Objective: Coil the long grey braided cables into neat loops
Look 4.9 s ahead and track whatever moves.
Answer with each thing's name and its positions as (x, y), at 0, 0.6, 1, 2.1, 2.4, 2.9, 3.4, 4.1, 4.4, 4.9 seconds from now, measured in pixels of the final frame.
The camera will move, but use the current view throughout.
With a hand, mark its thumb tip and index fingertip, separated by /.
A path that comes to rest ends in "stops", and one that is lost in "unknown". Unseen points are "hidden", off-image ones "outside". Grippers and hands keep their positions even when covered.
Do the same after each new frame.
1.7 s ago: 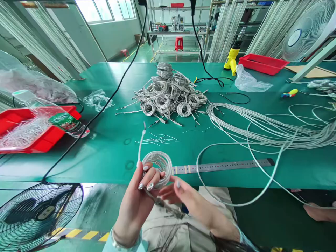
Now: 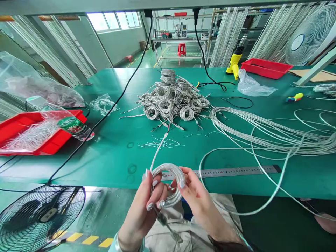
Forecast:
coiled grey braided cable: (168, 185) (179, 210) (178, 201) (167, 189) (168, 186) (167, 197) (170, 200) (167, 202) (166, 195) (167, 200)
left hand: (150, 170)/(159, 187) (169, 179)/(173, 206) (162, 176)/(162, 204) (159, 175)/(165, 199) (160, 174)/(165, 198) (155, 170)/(157, 197) (161, 173)/(162, 201) (160, 174)/(160, 201) (157, 178)/(160, 200) (150, 190)/(157, 217)
right hand: (178, 182)/(173, 172) (182, 155)/(175, 165) (191, 148)/(176, 153) (182, 179)/(181, 181) (184, 176)/(188, 182) (179, 183)/(179, 177) (174, 183)/(174, 183) (181, 176)/(184, 174) (169, 192)/(169, 175) (173, 189)/(167, 171)

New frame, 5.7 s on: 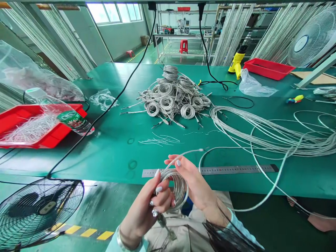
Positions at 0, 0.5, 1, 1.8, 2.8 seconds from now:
coiled grey braided cable: (172, 190) (173, 192) (174, 194) (170, 182) (142, 156)
left hand: (160, 173)/(159, 193) (162, 172)/(162, 194) (170, 179)/(174, 193) (161, 176)/(157, 199) (148, 154)/(152, 167)
right hand: (176, 161)/(170, 161) (179, 157)/(177, 161) (174, 165)/(163, 168) unknown

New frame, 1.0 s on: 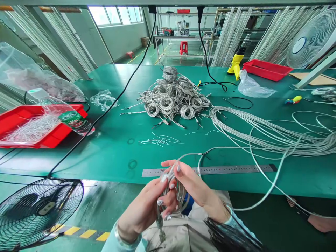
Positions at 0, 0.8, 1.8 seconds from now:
coiled grey braided cable: (173, 192) (170, 180) (142, 156)
left hand: (169, 177)/(174, 191) (161, 174)/(157, 197) (149, 153)/(153, 166)

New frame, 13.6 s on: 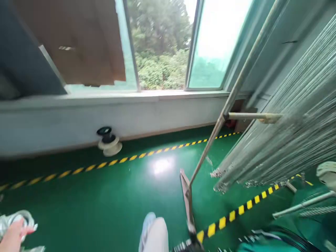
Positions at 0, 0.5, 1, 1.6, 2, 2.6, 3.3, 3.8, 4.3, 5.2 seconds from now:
coiled grey braided cable: hidden hidden (156, 102) (169, 84) (175, 84) (172, 84) (171, 93) (173, 90) (167, 96) (174, 83)

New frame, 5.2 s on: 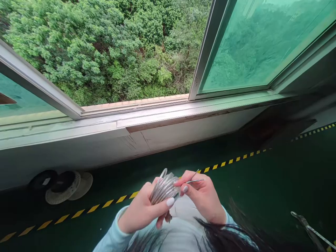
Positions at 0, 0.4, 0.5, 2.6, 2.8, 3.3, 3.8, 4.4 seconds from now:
coiled grey braided cable: (165, 190) (159, 184) (164, 182) outside outside outside (14, 251) outside
left hand: (173, 197)/(164, 215) (153, 175)/(142, 194) (158, 172)/(147, 189) outside outside outside outside/(4, 233) outside
right hand: (177, 183)/(174, 183) (172, 185)/(170, 166) (175, 181)/(173, 165) unknown

